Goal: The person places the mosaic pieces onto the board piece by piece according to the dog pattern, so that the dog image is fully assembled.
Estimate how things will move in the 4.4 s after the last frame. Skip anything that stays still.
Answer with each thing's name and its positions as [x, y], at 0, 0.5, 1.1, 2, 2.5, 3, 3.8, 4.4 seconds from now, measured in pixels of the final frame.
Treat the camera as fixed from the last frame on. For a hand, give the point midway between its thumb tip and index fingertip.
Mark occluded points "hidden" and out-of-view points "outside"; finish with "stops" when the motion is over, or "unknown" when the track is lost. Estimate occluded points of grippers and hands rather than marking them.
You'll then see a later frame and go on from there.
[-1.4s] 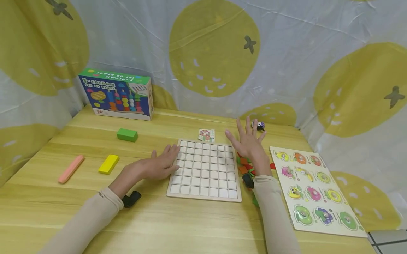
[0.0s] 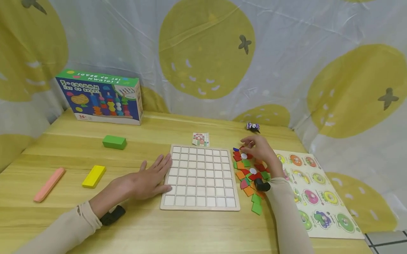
red quarter-circle mosaic piece: hidden [243, 149] [239, 145] [188, 150] stops
right hand: [237, 146] [239, 148] [233, 146] [185, 149] [179, 148] [180, 149] [224, 153] [238, 164]

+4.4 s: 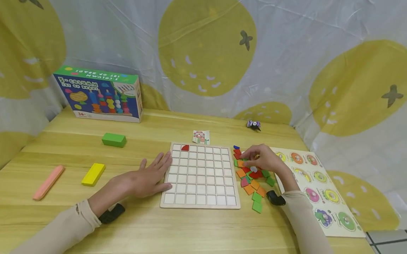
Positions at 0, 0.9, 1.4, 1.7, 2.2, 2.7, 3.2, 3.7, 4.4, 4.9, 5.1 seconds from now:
orange square mosaic piece: [240, 163] [227, 159] [200, 149] [196, 148] stops
red quarter-circle mosaic piece: [254, 176] [254, 176] [254, 176] [254, 176] [254, 176] [254, 176] [254, 176] [254, 176] [253, 173] [247, 164] [235, 159]
right hand: [238, 163] [224, 156] [197, 148] [192, 145] [190, 147] [202, 144] [242, 164] [249, 177] [249, 175] [246, 169] [234, 164]

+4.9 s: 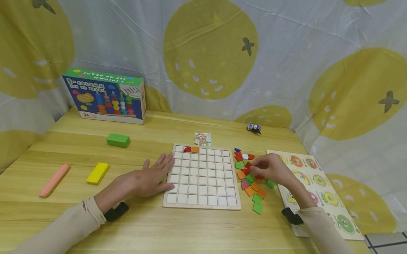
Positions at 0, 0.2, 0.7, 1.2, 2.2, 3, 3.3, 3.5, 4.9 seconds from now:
red quarter-circle mosaic piece: [248, 166] [236, 160] [207, 149] [203, 151] stops
red quarter-circle mosaic piece: [246, 171] [246, 171] [246, 171] [246, 171] [246, 171] [246, 171] [246, 171] [247, 171] [228, 163]
right hand: [246, 170] [235, 166] [204, 151] [200, 151] [218, 151] [244, 172] [244, 173] [244, 174] [221, 166]

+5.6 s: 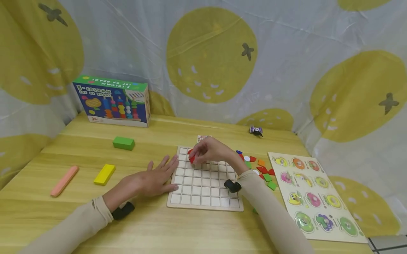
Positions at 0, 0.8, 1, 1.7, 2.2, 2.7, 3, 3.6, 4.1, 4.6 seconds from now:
red quarter-circle mosaic piece: [191, 159] [181, 157] stops
white round eye piece: [247, 158] [247, 158] [247, 158] [247, 158] [247, 158] [246, 158] [246, 158] [245, 159] [243, 155] [227, 155]
right hand: [188, 161] [175, 155] [176, 156] [178, 159] [193, 153] [227, 158] [238, 159] [243, 160] [240, 159] [224, 157]

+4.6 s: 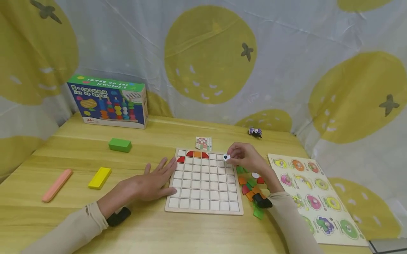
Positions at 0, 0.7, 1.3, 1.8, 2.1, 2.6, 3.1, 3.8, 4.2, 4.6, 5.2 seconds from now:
white round eye piece: [226, 157] [190, 159] stops
right hand: [223, 159] [184, 161] [187, 164] [187, 166] [188, 165] [231, 170] [252, 177] [250, 171] [252, 170] [260, 172] [255, 171]

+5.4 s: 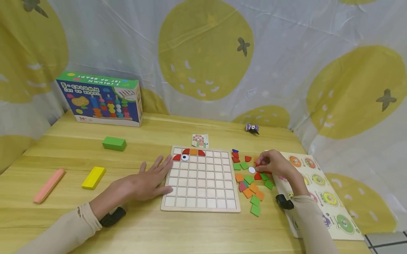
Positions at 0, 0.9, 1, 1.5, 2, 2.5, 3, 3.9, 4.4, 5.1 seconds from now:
red triangle mosaic piece: [257, 166] [200, 163] [196, 161] stops
white round eye piece: [252, 170] [252, 170] [252, 170] [252, 170] [252, 170] hidden hidden [252, 170] [251, 168] [234, 165]
right hand: [253, 168] [197, 162] [191, 159] [188, 158] [187, 160] [206, 157] [243, 169] [247, 171] [248, 170] [231, 168]

